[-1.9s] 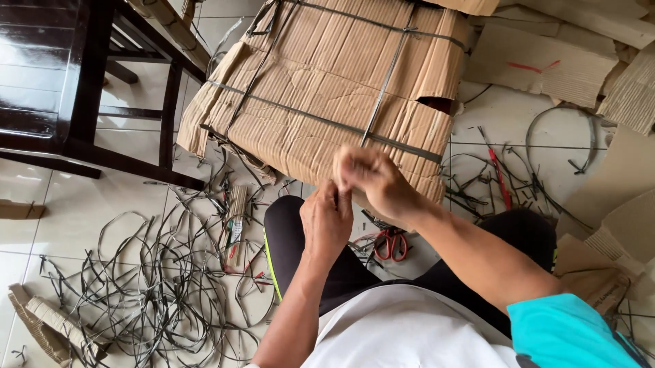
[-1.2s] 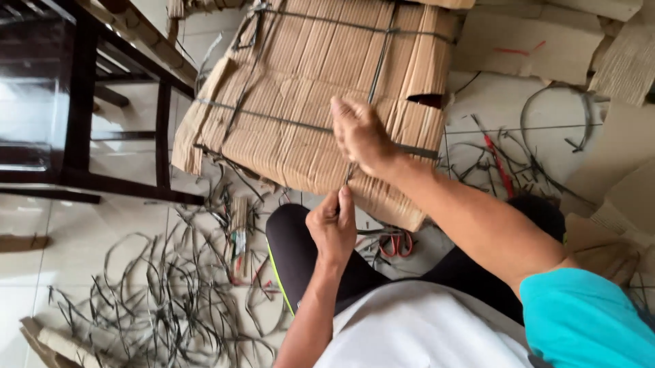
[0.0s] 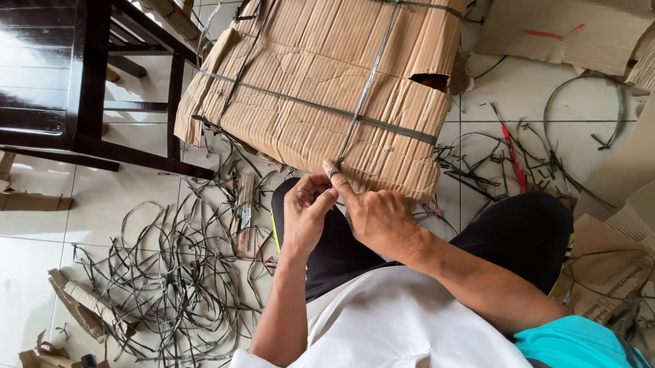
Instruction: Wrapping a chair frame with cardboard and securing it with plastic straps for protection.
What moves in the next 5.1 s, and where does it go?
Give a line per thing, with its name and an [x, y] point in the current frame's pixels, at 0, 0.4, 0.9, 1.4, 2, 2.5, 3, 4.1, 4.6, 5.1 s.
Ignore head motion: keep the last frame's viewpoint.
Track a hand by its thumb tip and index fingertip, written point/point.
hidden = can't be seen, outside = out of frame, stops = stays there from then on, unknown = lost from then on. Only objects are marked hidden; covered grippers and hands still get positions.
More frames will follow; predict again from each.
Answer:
long dark gray plastic strap: [339, 162] [334, 166] [330, 173] [329, 175] [338, 171] [340, 168] [340, 168] [339, 167] [334, 172] [335, 166]
left hand: [338, 188]/[338, 181] [332, 180]/[333, 179] [326, 184]/[322, 180] [328, 186]/[310, 180] [336, 192]/[341, 196] [337, 192]/[339, 195] [328, 191]/[333, 195] [331, 194]/[334, 198] [334, 196]/[338, 202] [326, 187]/[340, 197]
right hand: [351, 207]/[329, 165] [346, 195]/[328, 166] [343, 187]/[334, 168] [335, 177]/[332, 175] [342, 157]/[345, 163] [347, 158]/[344, 165] [350, 156]/[347, 163] [348, 148]/[350, 145] [327, 157]/[325, 152] [331, 140]/[343, 150]

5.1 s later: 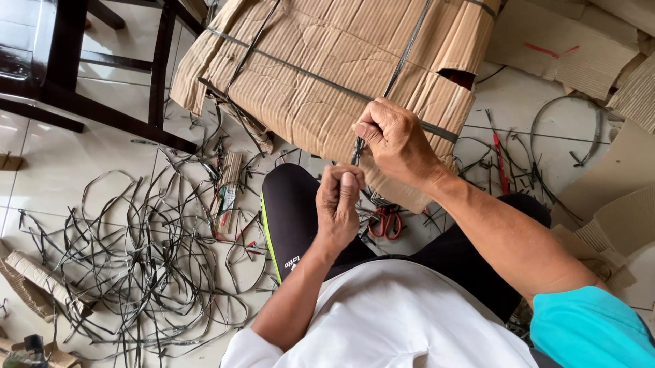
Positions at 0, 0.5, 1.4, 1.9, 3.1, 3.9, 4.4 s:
left hand: [347, 173]/[359, 184] [351, 179]/[360, 192] [335, 191]/[339, 192] [362, 197]/[361, 197] [345, 139]/[346, 146] [338, 166]/[336, 167] [337, 168]/[343, 174]
right hand: [354, 124]/[365, 136] [364, 120]/[364, 140] [392, 107]/[385, 96] [422, 136]/[419, 120] [370, 145]/[374, 139] [393, 144]/[395, 140] [371, 155]/[371, 156]

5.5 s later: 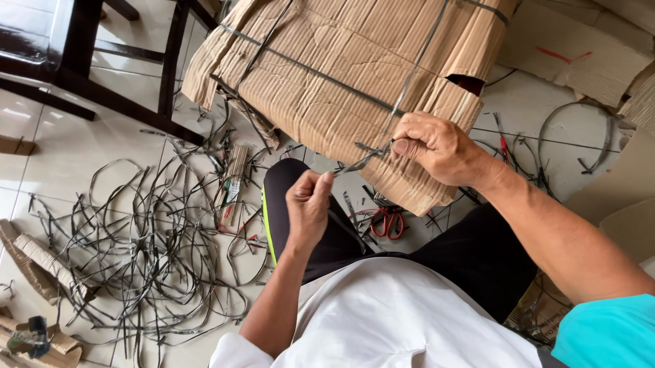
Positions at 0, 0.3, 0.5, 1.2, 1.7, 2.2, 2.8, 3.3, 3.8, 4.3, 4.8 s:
long dark gray plastic strap: [372, 153] [367, 149] [368, 145] [373, 151] [364, 146] [371, 152] [364, 146] [361, 145] [360, 143] [365, 142] [352, 121]
left hand: [329, 174]/[330, 192] [350, 170]/[349, 184] [349, 164]/[349, 178] [367, 147]/[351, 128] [330, 145]/[333, 151] [353, 161]/[332, 191] [350, 168]/[355, 168] [359, 153]/[358, 141] [299, 174]/[278, 150] [352, 187]/[355, 193] [283, 19]/[283, 11]
right hand: [390, 141]/[394, 158] [380, 147]/[379, 155] [382, 137]/[384, 150] [385, 149]/[399, 161] [384, 139]/[401, 156] [387, 142]/[414, 152] [409, 128]/[398, 114] [410, 125]/[398, 122] [414, 121]/[405, 106] [390, 138]/[381, 123] [391, 134]/[385, 119]

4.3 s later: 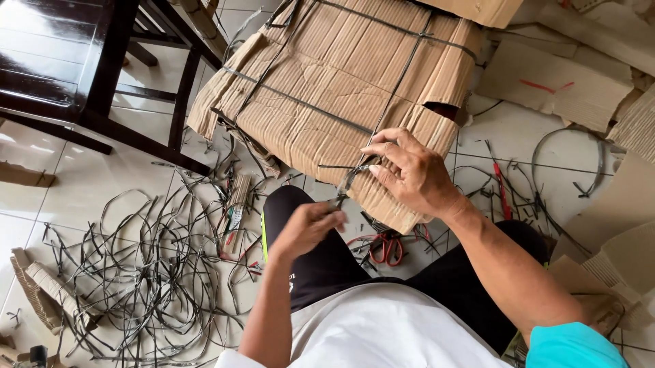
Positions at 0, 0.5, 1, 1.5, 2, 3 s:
long dark gray plastic strap: [353, 172] [341, 151] [344, 160] [341, 163] [338, 162] [343, 168]
left hand: [343, 214]/[346, 219] [277, 68]/[277, 63] [283, 87]/[294, 81] [284, 97]/[285, 97] [293, 117]/[284, 88] [254, 105]/[248, 101]
right hand: [374, 168]/[365, 154] [374, 164]/[369, 151] [374, 161]/[368, 154] [374, 162]/[368, 154] [377, 160]/[368, 154] [385, 155]/[375, 150]

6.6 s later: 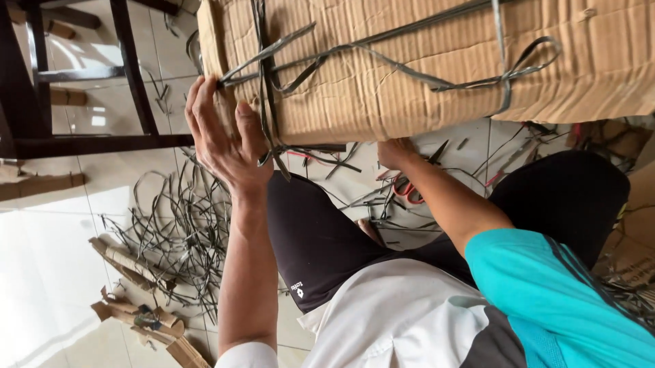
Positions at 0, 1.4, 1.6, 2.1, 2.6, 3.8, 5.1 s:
dark gray plastic strap piece: hidden [399, 212] [450, 164] [387, 61] [350, 85] [390, 43] [466, 224]
left hand: [242, 106]/[211, 79] [346, 221]/[343, 228] [286, 202]/[284, 208] [176, 135]/[176, 143] [115, 154]/[130, 170] [164, 169]/[153, 146] [464, 241]/[477, 224]
right hand: [377, 151]/[382, 151] [463, 196]/[455, 197] [652, 117]/[612, 131] outside outside outside [494, 227]/[486, 211]

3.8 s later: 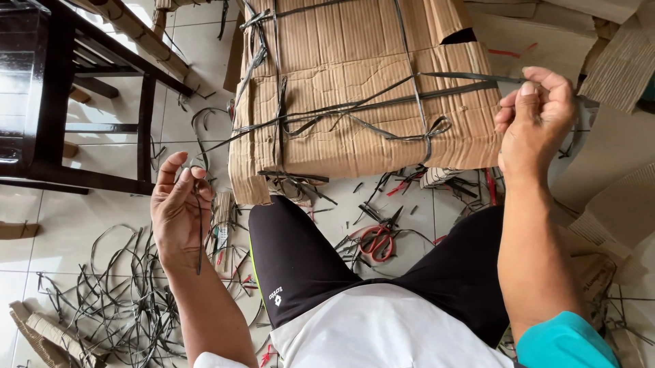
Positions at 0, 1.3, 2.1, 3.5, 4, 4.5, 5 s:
dark gray plastic strap piece: [358, 103] [405, 202] [391, 181] [388, 192] [388, 191] [391, 196] [391, 198]
left hand: [189, 174]/[184, 157] [405, 212]/[410, 192] [403, 193]/[400, 194] [394, 199]/[391, 202] [392, 193]/[390, 197] [394, 196]/[396, 203] [392, 205]/[392, 203]
right hand: [531, 86]/[527, 75] [423, 206]/[417, 197] [397, 196]/[391, 183] [396, 192]/[396, 186] [399, 194]/[394, 183] [398, 198]/[396, 191] [400, 194]/[404, 197]

